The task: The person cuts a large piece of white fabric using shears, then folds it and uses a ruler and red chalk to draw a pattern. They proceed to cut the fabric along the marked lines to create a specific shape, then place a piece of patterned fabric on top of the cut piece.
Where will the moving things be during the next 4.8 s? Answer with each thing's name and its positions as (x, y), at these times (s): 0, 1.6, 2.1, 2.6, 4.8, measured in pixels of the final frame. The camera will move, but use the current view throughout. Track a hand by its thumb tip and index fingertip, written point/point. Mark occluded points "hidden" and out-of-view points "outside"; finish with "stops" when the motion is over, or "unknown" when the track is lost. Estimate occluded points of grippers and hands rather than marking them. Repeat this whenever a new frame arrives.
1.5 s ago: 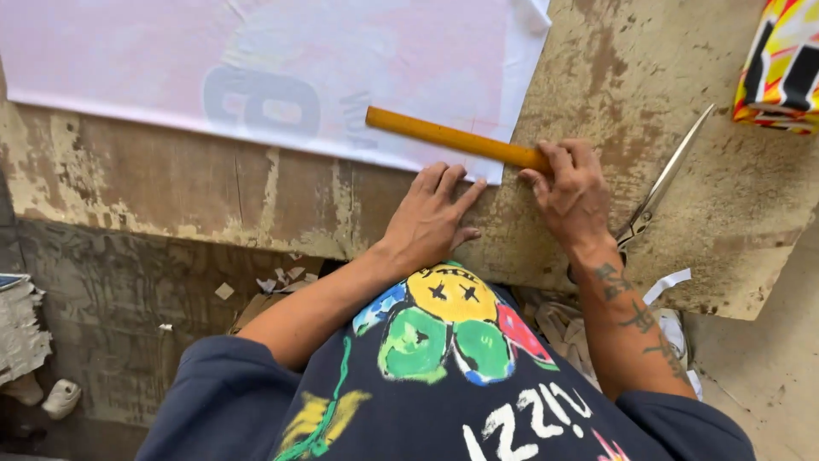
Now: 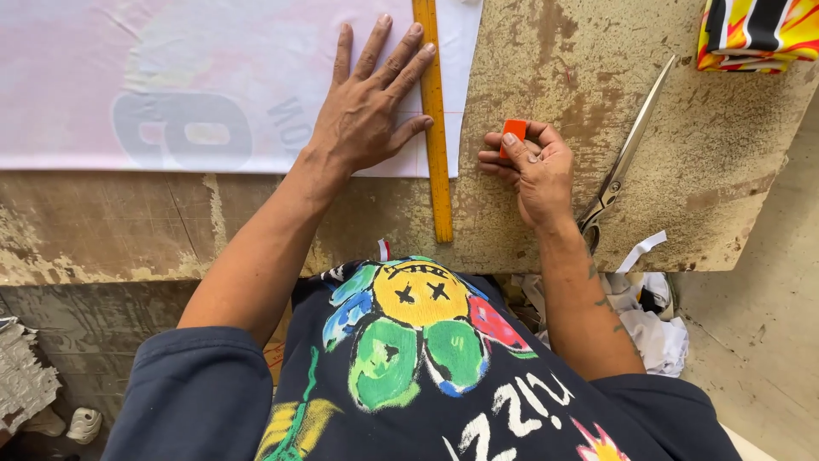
yellow wooden ruler: (433, 115) (428, 116) (427, 111) (425, 108) (286, 130)
red tailor's chalk: (513, 133) (438, 29) (463, 31) outside hidden
right hand: (506, 136)/(512, 128) (439, 45)/(448, 84) (467, 38)/(465, 37) outside (284, 203)/(309, 196)

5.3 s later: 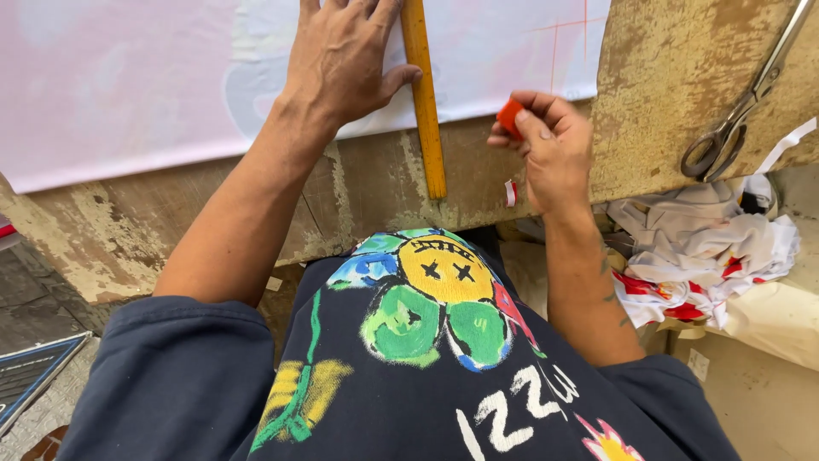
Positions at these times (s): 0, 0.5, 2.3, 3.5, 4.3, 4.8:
yellow wooden ruler: (421, 77) (413, 47) (492, 92) (507, 24) stops
red tailor's chalk: (511, 117) outside hidden (655, 28) stops
left hand: (416, 72)/outside (413, 74)/outside (202, 232)/(158, 218) (432, 97)/(428, 44) (454, 106)/(432, 51) (458, 110)/(448, 51)
right hand: (517, 111)/(512, 97) outside (530, 185)/(530, 179) (603, 13)/outside outside (610, 7)/outside

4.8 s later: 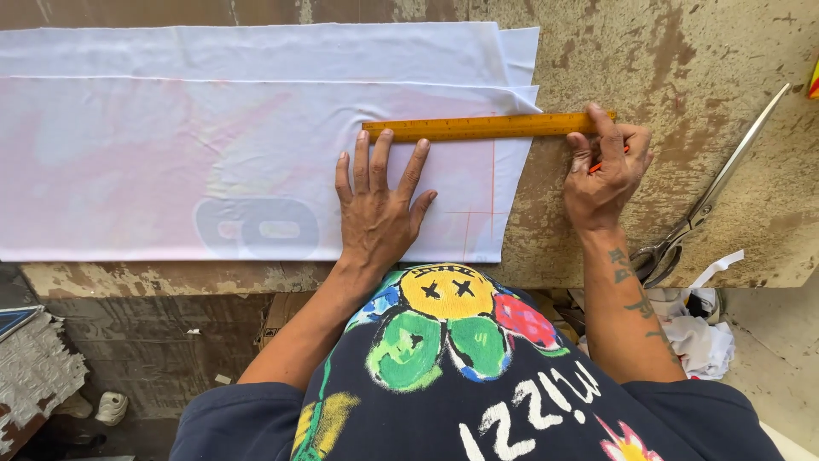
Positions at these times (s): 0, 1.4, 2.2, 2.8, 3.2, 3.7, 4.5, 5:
yellow wooden ruler: (489, 127) (492, 123) (510, 86) (340, 123) (357, 110) (358, 105) (381, 40) outside
red tailor's chalk: (607, 160) (739, 116) (560, 190) (457, 232) (425, 192) (374, 114) (377, 255) (439, 260)
left hand: (431, 190)/(426, 142) (445, 188)/(431, 135) (368, 174)/(355, 147) (326, 159)/(321, 110) (348, 168)/(346, 95) (348, 170)/(342, 93) (364, 85)/(354, 9) unknown
right hand: (574, 131)/(593, 109) (751, 131)/(744, 95) (571, 147)/(550, 151) (470, 193)/(447, 200) (431, 192)/(438, 183) (373, 110)/(383, 115) (378, 257)/(387, 256) (442, 265)/(452, 258)

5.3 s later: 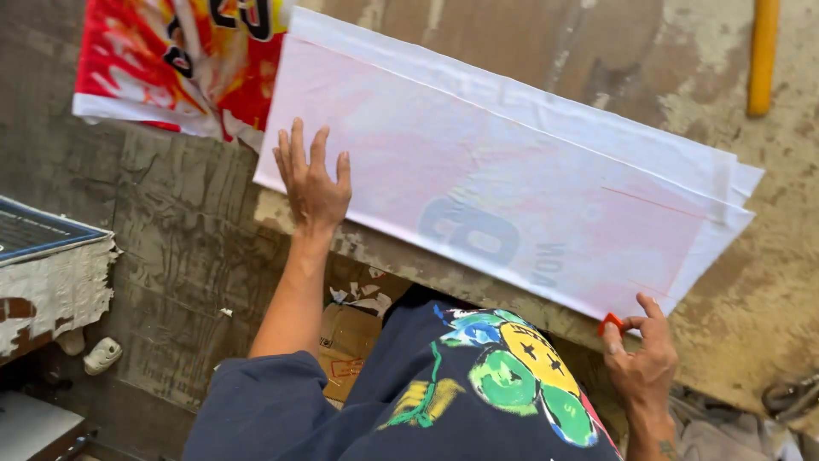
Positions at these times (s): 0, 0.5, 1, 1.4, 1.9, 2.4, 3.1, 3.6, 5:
red tailor's chalk: (610, 323) (591, 300) (536, 280) (617, 267) (660, 249) (633, 247) (595, 256) (590, 247) (578, 220)
folded white fabric: (493, 173) (454, 163) (467, 89) (474, 68) (498, 119) (505, 213) (510, 222) stops
left hand: (342, 152)/(326, 127) (401, 92)/(365, 42) outside (478, 218)/(479, 197) (507, 315)/(501, 283) (606, 317)/(598, 287) (613, 303)/(602, 274) (615, 305)/(601, 274) (611, 289)/(595, 261)
right hand: (613, 328)/(621, 327) (588, 302)/(622, 275) (540, 285)/(556, 259) (618, 269)/(628, 268) (664, 255)/(664, 244) (636, 248)/(637, 242) (602, 254)/(607, 253) (594, 244)/(602, 244) (576, 217)/(585, 216)

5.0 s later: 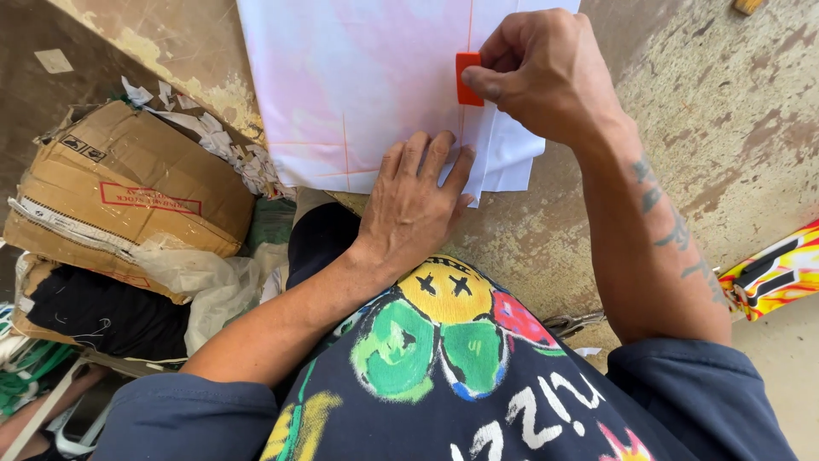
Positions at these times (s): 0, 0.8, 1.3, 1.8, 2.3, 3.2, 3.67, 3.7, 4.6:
red tailor's chalk: (470, 78) outside (498, 111) (471, 140) (468, 53) (488, 0) (468, 71) (467, 71) outside
left hand: (467, 194)/(465, 149) (465, 200)/(465, 148) (468, 218)/(465, 182) (479, 233)/(477, 199) (474, 234)/(478, 192) (464, 203)/(464, 174) stops
right hand: (469, 72)/(481, 75) outside (500, 112)/(509, 106) (471, 151)/(482, 147) (471, 67)/(483, 68) outside (470, 72)/(478, 62) (470, 69)/(476, 60) outside

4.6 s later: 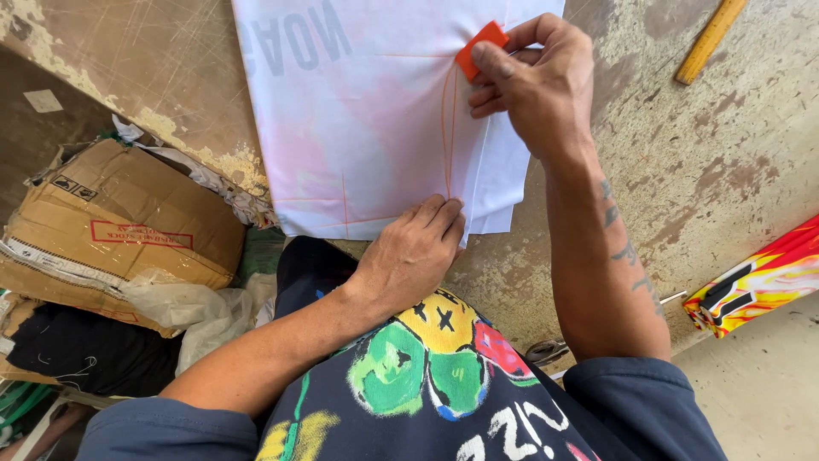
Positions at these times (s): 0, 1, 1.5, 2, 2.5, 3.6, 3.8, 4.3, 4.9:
red tailor's chalk: (480, 50) (632, 98) (632, 98) (632, 98) (632, 98) hidden hidden hidden hidden
folded white fabric: (384, 96) (384, 96) outside outside outside outside stops
large metal shears: (548, 351) (613, 325) (570, 322) (539, 189) (472, 225) (363, 268) (359, 265) (349, 260) (332, 244)
left hand: (457, 242)/(458, 218) (551, 112)/(588, 73) outside outside outside unknown
right hand: (474, 43)/(500, 51) (564, 327)/(585, 331) (527, 321)/(551, 320) (444, 231)/(507, 220) (460, 263)/(470, 226) (306, 329)/(364, 305) (305, 324)/(365, 299) (310, 322)/(363, 296) (299, 292)/(358, 280)

